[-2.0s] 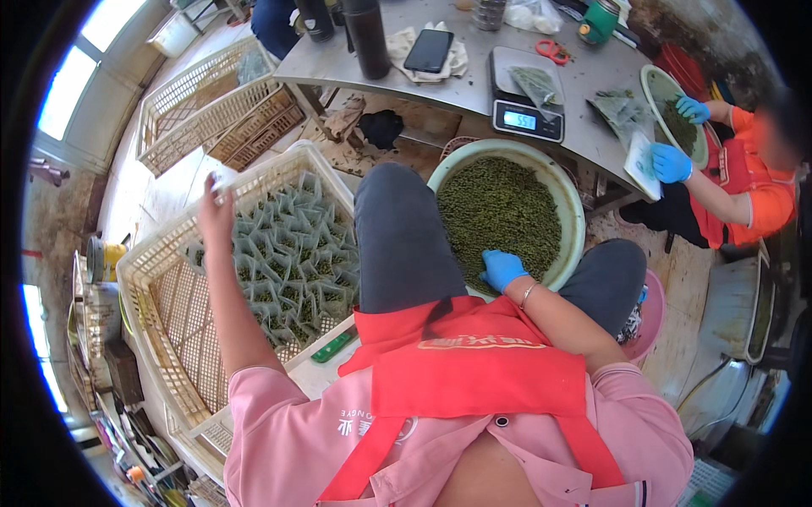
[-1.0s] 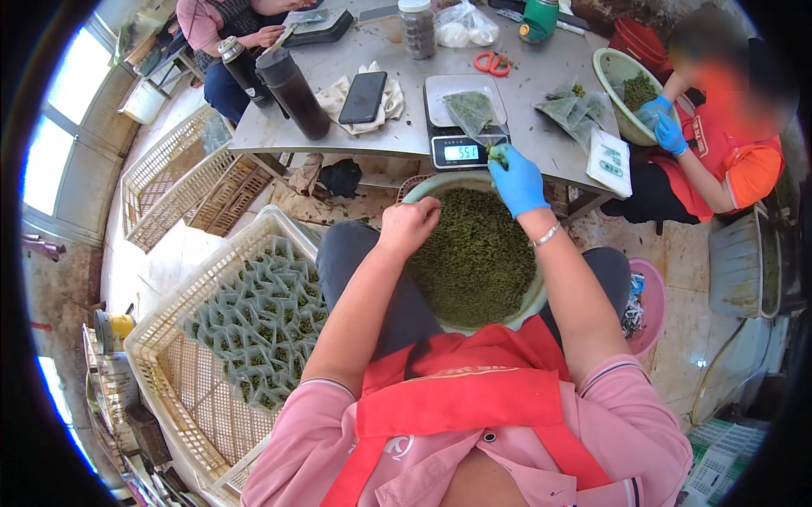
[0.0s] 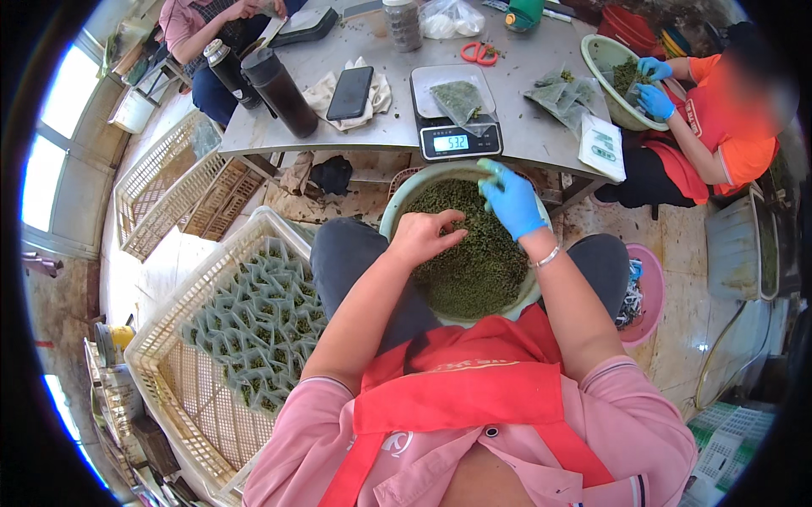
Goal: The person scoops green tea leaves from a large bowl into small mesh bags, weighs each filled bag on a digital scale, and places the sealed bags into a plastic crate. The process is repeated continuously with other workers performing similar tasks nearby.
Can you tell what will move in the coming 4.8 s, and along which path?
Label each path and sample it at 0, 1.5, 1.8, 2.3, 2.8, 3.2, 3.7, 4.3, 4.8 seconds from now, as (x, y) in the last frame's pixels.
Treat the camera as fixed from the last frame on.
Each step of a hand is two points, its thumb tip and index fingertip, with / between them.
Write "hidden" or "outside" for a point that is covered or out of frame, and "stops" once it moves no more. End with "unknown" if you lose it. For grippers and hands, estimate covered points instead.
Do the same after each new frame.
small clear bag of tea leaves: (459, 103) (394, 140) (391, 141) (192, 272) (205, 349) hidden hidden hidden hidden
small clear bag of tea leaves: (552, 96) (552, 96) (549, 95) (462, 101) (463, 105) stops
left hand: (462, 235)/(459, 220) (406, 158)/(385, 143) (397, 151)/(379, 145) (188, 283)/(185, 276) (217, 350)/(210, 358) (234, 284)/(221, 273) (414, 197)/(412, 188) (424, 200)/(424, 193) (453, 211)/(450, 180)
right hand: (481, 188)/(479, 174) (457, 140)/(446, 124) (541, 100)/(540, 93) (460, 141)/(458, 116) (466, 288)/(473, 279) (461, 270)/(459, 267) (492, 181)/(483, 154) (474, 155)/(470, 124) (480, 200)/(484, 189)

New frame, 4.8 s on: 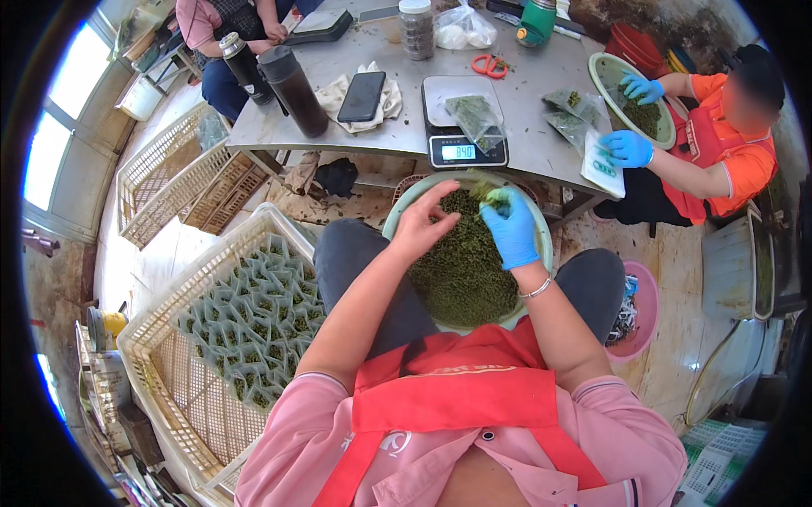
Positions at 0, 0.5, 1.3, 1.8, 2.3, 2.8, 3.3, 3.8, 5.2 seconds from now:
small clear bag of tea leaves: (475, 119) (475, 119) (475, 119) (475, 119) (475, 119) (475, 119) (475, 119) (476, 116) (402, 147)
left hand: (456, 218)/(456, 188) (444, 218)/(441, 215) (451, 223)/(449, 218) (461, 226)/(459, 212) (450, 216)/(449, 210) (463, 237)/(464, 241) (445, 216)/(444, 212) (412, 165)/(414, 165) (413, 156)/(385, 144)
right hand: (483, 210)/(488, 198) (499, 216)/(499, 211) (497, 153)/(492, 133) (460, 234)/(457, 224) (488, 220)/(487, 216) (486, 219)/(484, 217) (512, 188)/(503, 179) (479, 151)/(477, 131) (554, 109)/(558, 97)

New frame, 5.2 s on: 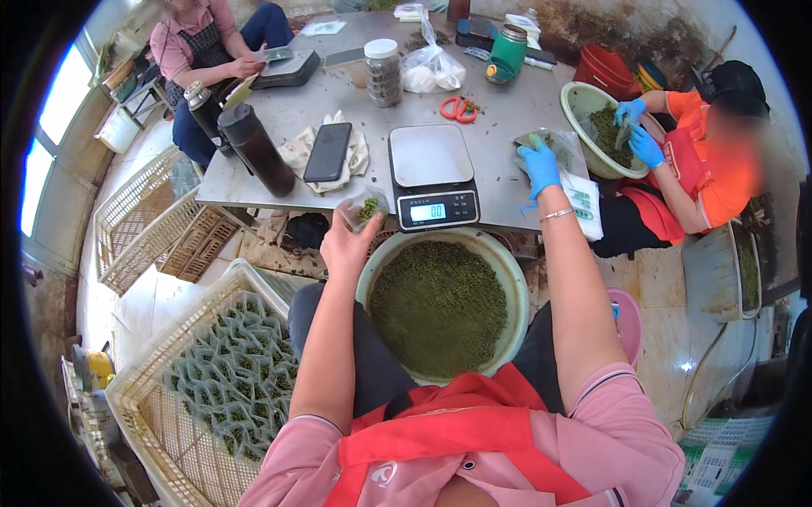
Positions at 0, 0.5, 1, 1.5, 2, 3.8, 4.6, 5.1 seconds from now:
small clear bag of tea leaves: (365, 209) (301, 241) (154, 425) (173, 386) hidden hidden hidden hidden
small clear bag of tea leaves: (535, 143) (437, 168) (441, 162) (441, 162) (441, 162) (373, 207) (365, 206) (329, 226)
small clear bag of tea leaves: hidden hidden hidden hidden hidden (536, 166) (536, 166) (497, 155)
left hand: (378, 217)/(349, 204) (291, 243)/(291, 234) (151, 421)/(151, 423) (164, 389)/(150, 396) (343, 288)/(344, 271) (379, 227)/(359, 212) (377, 222)/(354, 206) (317, 224)/(320, 217)
right hand: (521, 149)/(526, 135) (435, 209)/(440, 185) (439, 296)/(429, 286) (445, 342)/(446, 326) (446, 330)/(444, 324) (390, 231)/(377, 217) (449, 229)/(441, 204) (510, 149)/(502, 139)

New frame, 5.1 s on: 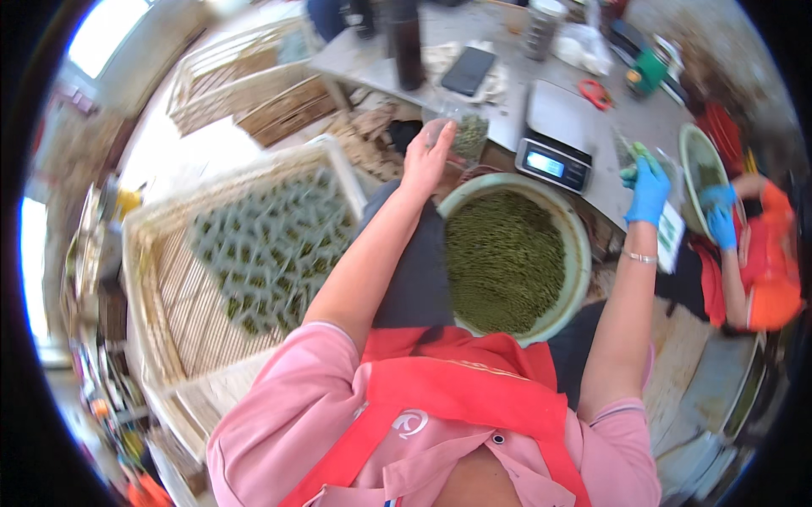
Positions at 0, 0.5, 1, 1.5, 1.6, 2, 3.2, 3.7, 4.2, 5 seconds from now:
small clear bag of tea leaves: (462, 133) (167, 259) (197, 231) hidden hidden hidden hidden hidden hidden hidden
small clear bag of tea leaves: (629, 155) (574, 130) stops
left hand: (453, 125)/(453, 122) (180, 254)/(168, 261) (181, 214)/(168, 211) outside outside outside outside outside outside (461, 170)/(466, 175)
right hand: (640, 157)/(636, 145) (575, 199)/(576, 181) (486, 309)/(492, 299) (493, 293)/(498, 290) (496, 296)/(499, 291) (531, 259)/(532, 244) (573, 220)/(572, 214) (575, 238)/(576, 236) (549, 256)/(546, 248) (500, 240)/(498, 236)

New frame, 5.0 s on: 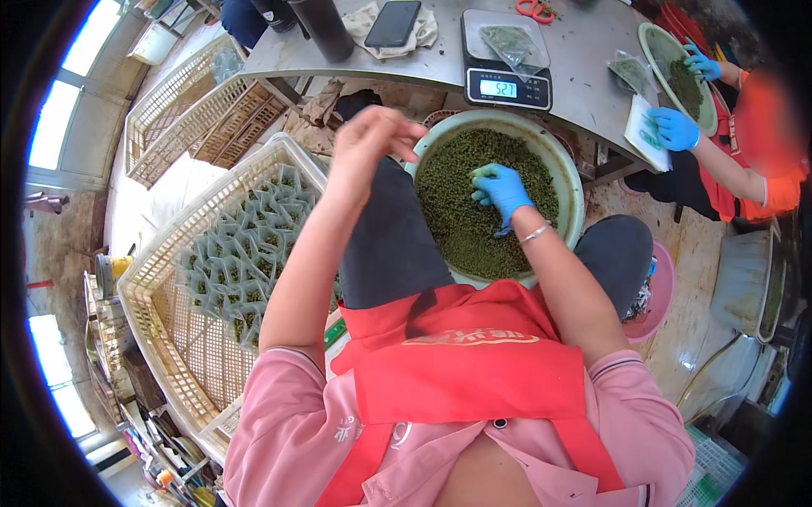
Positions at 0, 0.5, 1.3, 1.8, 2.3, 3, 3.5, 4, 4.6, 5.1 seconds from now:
small clear bag of tea leaves: (510, 46) (510, 46) (513, 45) (444, 70) (439, 82) (418, 83) (175, 307) (209, 298) hidden hidden
small clear bag of tea leaves: (631, 72) (631, 72) (631, 72) (631, 72) (631, 72) (579, 47) (514, 49) stops
left hand: (395, 120)/(404, 124) (495, 203)/(495, 194) (437, 94)/(431, 89) (437, 97)/(429, 69) (439, 99)/(431, 68) (408, 79)/(400, 75) (175, 307)/(177, 304) (220, 305)/(201, 312) (418, 158)/(417, 135) (452, 144)/(450, 136)
right hand: (475, 182)/(471, 178) (530, 189)/(529, 180) (523, 96)/(522, 75) (450, 90)/(445, 79) (450, 102)/(437, 88) (593, 57)/(590, 42) (528, 137)/(520, 118) (479, 251)/(472, 233) (502, 223)/(497, 215) (525, 90)/(526, 73)

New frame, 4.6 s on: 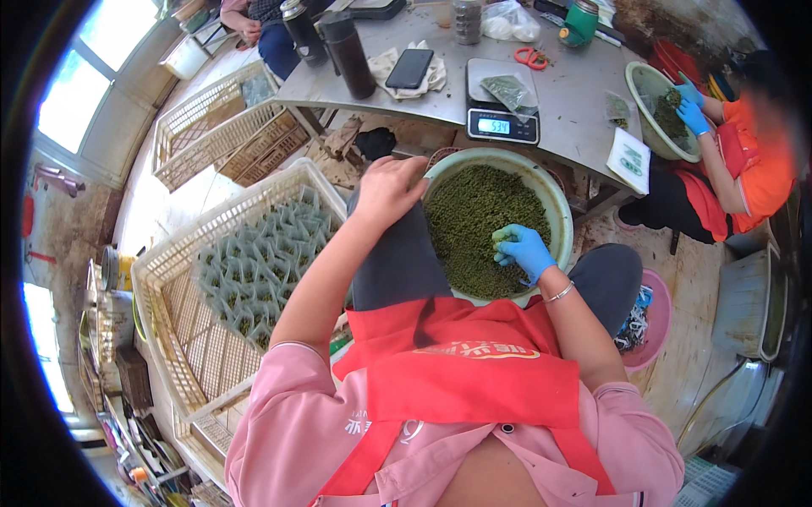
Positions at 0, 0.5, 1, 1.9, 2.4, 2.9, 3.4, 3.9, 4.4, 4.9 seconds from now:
small clear bag of tea leaves: (509, 93) (509, 93) (510, 94) (510, 94) (508, 94) (490, 90) (443, 107) (436, 111) (440, 116) (269, 200)
small clear bag of tea leaves: (617, 109) (617, 109) (617, 109) (617, 109) (617, 109) (617, 109) (617, 109) (617, 109) (603, 101) (520, 101)
left hand: (425, 180)/(425, 161) (455, 173)/(453, 167) (482, 187)/(483, 164) (486, 208)/(488, 193) (441, 126)/(441, 121) (449, 123)/(439, 96) (434, 132)/(425, 110) (440, 123)/(425, 110) (441, 119)/(426, 111) (262, 207)/(256, 198)
right hand: (497, 246)/(493, 239) (518, 129)/(520, 114) (501, 178)/(505, 175) (538, 131)/(532, 122) (531, 126)/(528, 109) (489, 117)/(491, 119) (431, 139)/(432, 136) (530, 122)/(528, 103) (607, 95)/(603, 88) (538, 155)/(536, 136)

